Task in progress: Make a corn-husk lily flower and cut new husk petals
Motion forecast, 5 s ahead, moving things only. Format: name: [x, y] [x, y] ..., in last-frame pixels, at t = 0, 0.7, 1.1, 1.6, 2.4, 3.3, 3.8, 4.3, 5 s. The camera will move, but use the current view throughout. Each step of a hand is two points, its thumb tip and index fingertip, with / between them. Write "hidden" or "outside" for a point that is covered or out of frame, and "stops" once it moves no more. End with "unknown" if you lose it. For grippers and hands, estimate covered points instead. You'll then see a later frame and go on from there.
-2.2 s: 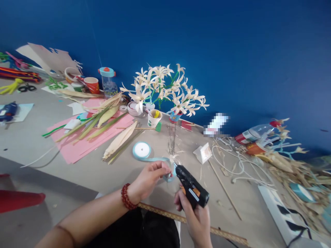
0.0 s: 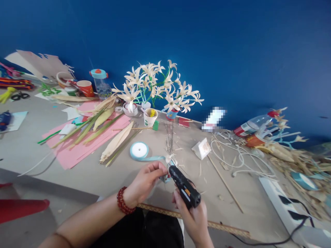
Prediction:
corn-husk lily flower: [170, 160] [169, 160] [168, 159] [168, 159] [164, 155] [204, 219] [205, 218] [188, 206] [169, 157]
light blue ribbon: [157, 158] [156, 158] [156, 158] [156, 158] [164, 173] [161, 159] [157, 158] [158, 161] [155, 156]
left hand: [168, 168]/[166, 173] [168, 169]/[166, 174] [167, 169]/[166, 173] [166, 167]/[164, 173] [162, 162]/[160, 167] [183, 210]/[190, 215] [183, 211]/[191, 216] [175, 201]/[179, 206] [168, 166]/[165, 171]
right hand: [176, 192]/[174, 190] [176, 191]/[173, 198] [176, 192]/[174, 199] [177, 193]/[175, 200] [177, 191]/[172, 191] unknown

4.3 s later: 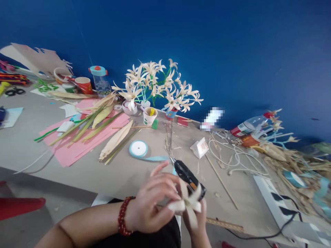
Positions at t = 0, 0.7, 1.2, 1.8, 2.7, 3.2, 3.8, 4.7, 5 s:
black hot glue gun: hidden [187, 182] [186, 181] [184, 183] [201, 158] stops
corn-husk lily flower: [187, 202] [169, 155] [168, 156] [168, 156] [165, 144] [163, 135] [161, 134] [169, 141] [170, 142]
light blue ribbon: [158, 158] [155, 154] [154, 156] [154, 156] [170, 164] [171, 141] [167, 151] [168, 150] [170, 152]
left hand: [174, 198]/[178, 202] [167, 164]/[165, 169] [166, 165]/[165, 170] [166, 165]/[164, 170] [160, 152]/[156, 157] [162, 143]/[161, 149] [158, 142]/[157, 146] [167, 148]/[166, 151] [168, 150]/[166, 153]

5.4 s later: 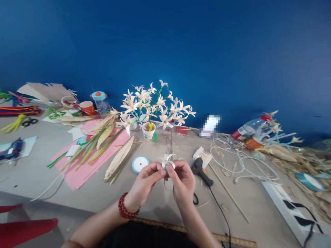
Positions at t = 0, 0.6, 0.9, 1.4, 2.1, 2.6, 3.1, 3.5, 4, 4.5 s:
light blue ribbon: [167, 170] [170, 171] [172, 171] [174, 171] [175, 171] [175, 170] [174, 171] [174, 171] stops

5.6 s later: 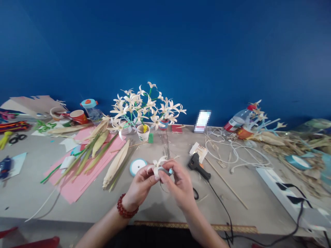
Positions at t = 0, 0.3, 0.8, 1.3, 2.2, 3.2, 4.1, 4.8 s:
corn-husk lily flower: [159, 166] [158, 168] [161, 170] [164, 163] [163, 160] stops
light blue ribbon: [167, 171] [164, 170] [164, 173] [162, 169] hidden hidden hidden [160, 175]
left hand: [159, 175]/[159, 175] [160, 176]/[159, 180] [161, 179]/[163, 180] [158, 166]/[157, 165] [159, 168]/[156, 164] stops
right hand: [161, 171]/[162, 175] [161, 172]/[162, 176] [162, 175]/[164, 178] [164, 168]/[164, 170] [163, 166]/[166, 167] stops

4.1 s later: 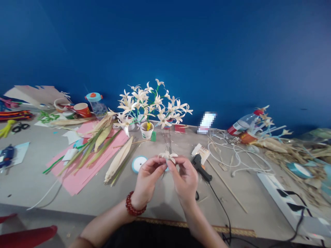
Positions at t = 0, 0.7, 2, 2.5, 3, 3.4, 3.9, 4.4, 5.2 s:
light blue ribbon: hidden [165, 174] [164, 170] [166, 172] [167, 176] [165, 171] [158, 168] [167, 162] [167, 164]

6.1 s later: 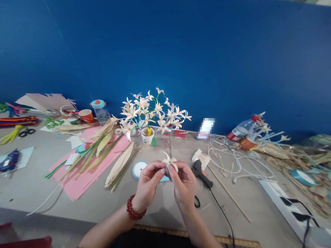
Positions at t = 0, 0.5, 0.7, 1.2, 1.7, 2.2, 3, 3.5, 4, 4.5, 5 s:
light blue ribbon: [164, 178] [163, 178] [164, 177] [163, 176] [164, 172] [166, 170] [166, 171] [168, 174] [167, 172] [165, 178] [166, 176]
left hand: [165, 170]/[165, 167] [164, 169]/[165, 167] [164, 168]/[166, 165] [165, 167]/[165, 165] [164, 166]/[165, 167] [164, 168]/[165, 168] [165, 168]/[164, 173] stops

